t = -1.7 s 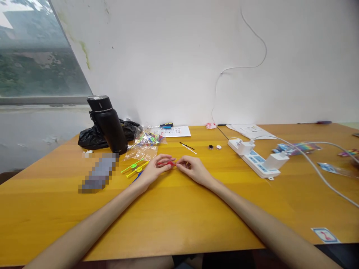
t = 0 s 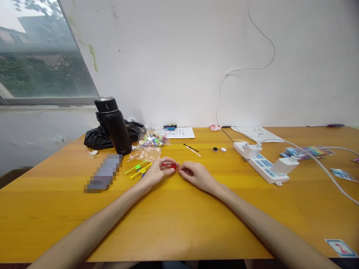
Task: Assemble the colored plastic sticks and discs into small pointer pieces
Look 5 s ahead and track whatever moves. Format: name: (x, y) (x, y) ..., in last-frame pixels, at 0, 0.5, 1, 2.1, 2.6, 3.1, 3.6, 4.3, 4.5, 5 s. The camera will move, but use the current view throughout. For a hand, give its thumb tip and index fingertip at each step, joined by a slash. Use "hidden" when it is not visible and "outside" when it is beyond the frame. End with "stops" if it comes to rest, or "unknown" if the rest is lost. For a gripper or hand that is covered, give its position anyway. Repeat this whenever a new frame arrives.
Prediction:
red plastic pointer: (173, 166) (173, 165) (167, 155) (132, 166) stops
black plastic disc: (215, 149) (215, 149) (215, 149) (215, 149) (215, 149) (209, 151) (204, 152) (177, 172) stops
black plastic arrow stick: (191, 148) (191, 148) (191, 148) (191, 148) (191, 148) (191, 148) (191, 148) (191, 148) (193, 148) (201, 149)
left hand: (178, 170)/(176, 164) (178, 168)/(175, 161) (168, 154)/(170, 151) (142, 161)/(135, 165) (153, 149)/(149, 155) (179, 178)/(173, 183) (180, 174)/(179, 172) (182, 176)/(182, 172) stops
right hand: (180, 172)/(179, 173) (180, 171)/(180, 173) (179, 173)/(180, 177) (180, 174)/(180, 177) (180, 173)/(180, 177) (203, 155)/(201, 153) (200, 155)/(198, 153) (197, 154)/(194, 151) (199, 154)/(196, 152) (208, 151)/(206, 155)

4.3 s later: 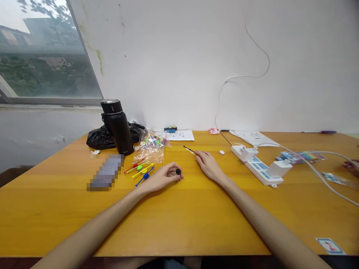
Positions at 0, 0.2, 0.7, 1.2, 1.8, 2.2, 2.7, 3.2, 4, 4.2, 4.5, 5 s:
black plastic arrow stick: (191, 150) (192, 150) (200, 151) (201, 153) (197, 153) (183, 164) (181, 162) (176, 167) stops
left hand: (183, 177)/(182, 172) (183, 177)/(183, 173) (183, 177)/(183, 174) (183, 178)/(183, 175) (181, 174)/(184, 171) (180, 172)/(182, 167) (181, 172)/(184, 167) (180, 171)/(181, 164) (180, 171)/(184, 167) stops
right hand: (197, 156)/(193, 153) (198, 156)/(196, 154) (207, 153)/(205, 158) (205, 154)/(204, 154) (198, 154)/(198, 155) (183, 166)/(183, 165) (184, 165)/(182, 163) (180, 170)/(179, 170) (179, 169)/(180, 171) (179, 169)/(180, 172) (179, 170)/(180, 172) (180, 167)/(181, 171)

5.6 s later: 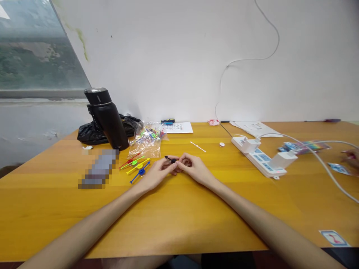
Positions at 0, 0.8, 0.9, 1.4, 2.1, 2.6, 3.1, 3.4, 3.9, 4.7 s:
black plastic disc: (173, 161) (175, 162) (175, 162) (177, 164) (172, 158) (163, 151) (139, 136) hidden hidden (131, 153)
black plastic arrow stick: (173, 161) (175, 161) (175, 161) (176, 163) (171, 157) (163, 151) (140, 135) (136, 144) (136, 147) (129, 153)
left hand: (178, 164)/(181, 160) (178, 164)/(183, 162) (178, 164)/(184, 162) (179, 165)/(185, 165) (173, 157)/(178, 159) (163, 147)/(170, 151) (145, 138)/(148, 137) (138, 146)/(139, 146) (138, 149)/(136, 150) (165, 157)/(167, 159)
right hand: (177, 163)/(180, 165) (176, 166)/(182, 171) (177, 167)/(182, 171) (178, 166)/(182, 172) (174, 170)/(172, 169) (173, 173)/(173, 175) (174, 171)/(175, 175) (175, 171)/(175, 175) (175, 171)/(175, 176) (175, 171)/(179, 177)

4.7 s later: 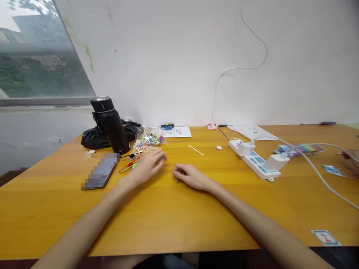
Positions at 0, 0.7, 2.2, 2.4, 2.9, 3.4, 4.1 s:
white plastic disc: (219, 148) hidden (172, 169) (171, 167) stops
white plastic arrow stick: (196, 150) (196, 150) (189, 149) (187, 154) (186, 154) (174, 163) (174, 165)
left hand: (163, 160)/(165, 162) (171, 172)/(174, 176) (174, 173)/(177, 170) (174, 171)/(177, 168) (174, 167)/(176, 165) (175, 167)/(177, 166) (175, 168)/(178, 167)
right hand: (173, 173)/(176, 179) (208, 147)/(206, 144) (192, 156)/(189, 152) (191, 156)/(189, 157) (190, 156)/(190, 157) (179, 164)/(178, 163) (176, 165)/(174, 165)

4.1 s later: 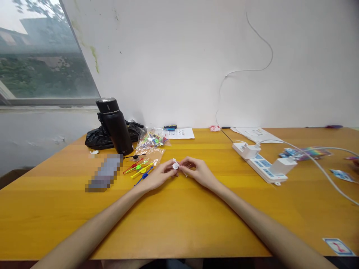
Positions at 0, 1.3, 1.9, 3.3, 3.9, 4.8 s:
white plastic disc: (175, 166) (176, 168) (178, 170) (175, 164) (173, 159) (181, 151)
white plastic arrow stick: (179, 167) (177, 169) (177, 169) (175, 164) (174, 160) (181, 151)
left hand: (179, 170)/(182, 169) (180, 173)/(185, 166) (180, 170)/(186, 169) (176, 163)/(182, 165) (174, 160)/(178, 158) (175, 162)/(178, 160)
right hand: (180, 167)/(179, 167) (178, 168)/(178, 164) (177, 171)/(178, 173) (178, 168)/(177, 173) (178, 172)/(179, 178) (183, 161)/(182, 167)

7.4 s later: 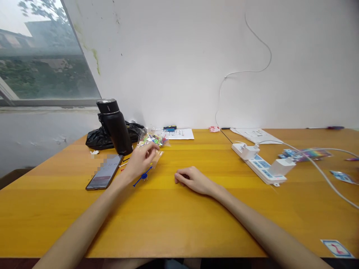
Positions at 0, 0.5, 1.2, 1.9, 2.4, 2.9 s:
empty clear plastic bag: (157, 158) (157, 158) (153, 153) (164, 152) (172, 161) (177, 162)
left hand: (156, 152)/(159, 153) (173, 174)/(176, 175) (165, 166)/(166, 154) (165, 158)/(169, 141) (176, 172)/(186, 155) (176, 171)/(176, 147)
right hand: (177, 174)/(179, 183) (186, 166)/(187, 169) (186, 166)/(187, 169) (182, 163)/(181, 164) (187, 156)/(183, 151) (185, 157)/(185, 155)

